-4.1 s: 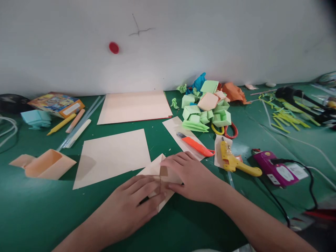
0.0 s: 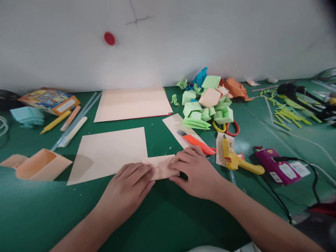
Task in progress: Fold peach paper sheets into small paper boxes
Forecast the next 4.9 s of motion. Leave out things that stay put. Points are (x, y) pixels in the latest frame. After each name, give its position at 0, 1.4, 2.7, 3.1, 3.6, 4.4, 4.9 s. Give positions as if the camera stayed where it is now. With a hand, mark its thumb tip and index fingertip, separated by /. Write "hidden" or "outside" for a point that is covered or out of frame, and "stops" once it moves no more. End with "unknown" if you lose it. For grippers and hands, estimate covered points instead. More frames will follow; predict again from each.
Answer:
left hand: (151, 180)/(156, 172) (163, 212)/(167, 178) (163, 211)/(168, 176) (161, 208)/(167, 175) (162, 203)/(166, 172) (159, 198)/(164, 171) (154, 195)/(159, 170)
right hand: (172, 176)/(171, 172) (178, 172)/(165, 170) (178, 173)/(163, 171) (179, 172)/(163, 171) (176, 173)/(163, 171) (183, 172)/(184, 180) (185, 174)/(186, 181)

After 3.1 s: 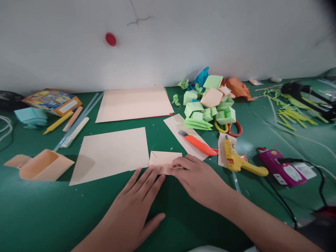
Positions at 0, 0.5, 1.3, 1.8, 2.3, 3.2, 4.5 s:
left hand: (162, 209)/(168, 177) (163, 205)/(168, 173) (160, 200)/(165, 173) (156, 196)/(160, 171) (152, 185)/(162, 166) (166, 202)/(174, 174) (158, 161)/(161, 161)
right hand: (180, 173)/(164, 172) (178, 175)/(164, 172) (185, 173)/(185, 181) (186, 175)/(187, 183) (183, 172)/(179, 175) (176, 186)/(173, 174) (178, 166)/(170, 157)

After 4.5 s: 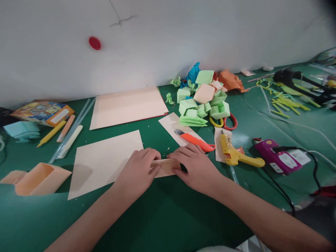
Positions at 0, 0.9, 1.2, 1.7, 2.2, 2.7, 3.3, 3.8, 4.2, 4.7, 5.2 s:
left hand: (156, 163)/(158, 163) (154, 184)/(163, 172) (156, 190)/(167, 174) (148, 195)/(168, 173) (157, 201)/(168, 174) (156, 204)/(167, 177) (157, 202)/(169, 176) (158, 203)/(169, 176) stops
right hand: (176, 167)/(168, 158) (184, 180)/(171, 177) (189, 185)/(169, 180) (176, 191)/(166, 176) (180, 185)/(166, 178) (187, 176)/(179, 177) (208, 149)/(202, 144) (208, 147)/(204, 146) (207, 145)/(201, 147) (208, 147)/(204, 151) (208, 148)/(204, 152)

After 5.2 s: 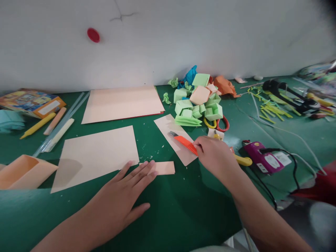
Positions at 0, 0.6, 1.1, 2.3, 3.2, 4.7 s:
right hand: (201, 147)/(197, 151) (201, 147)/(195, 150) (200, 146)/(195, 149) (201, 147)/(198, 152) (198, 145)/(193, 148) (195, 150)/(196, 157)

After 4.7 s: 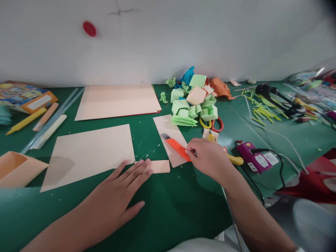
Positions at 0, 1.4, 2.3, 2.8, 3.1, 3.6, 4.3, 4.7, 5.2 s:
right hand: (191, 149)/(191, 156) (192, 149)/(191, 154) (195, 143)/(196, 146) (197, 139)/(194, 140) (193, 135)/(199, 144) (191, 151)/(193, 155) (185, 158)/(185, 155) stops

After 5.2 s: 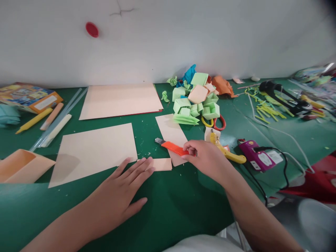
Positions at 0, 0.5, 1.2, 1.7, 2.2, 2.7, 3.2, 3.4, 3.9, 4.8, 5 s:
right hand: (185, 155)/(185, 153) (184, 154)/(183, 152) (172, 146)/(170, 148) (173, 145)/(172, 149) (172, 145)/(173, 149) (172, 145)/(173, 148) (172, 146)/(171, 147) (172, 145)/(171, 149) (174, 146)/(176, 148) (183, 147)/(178, 143) (182, 149)/(179, 147)

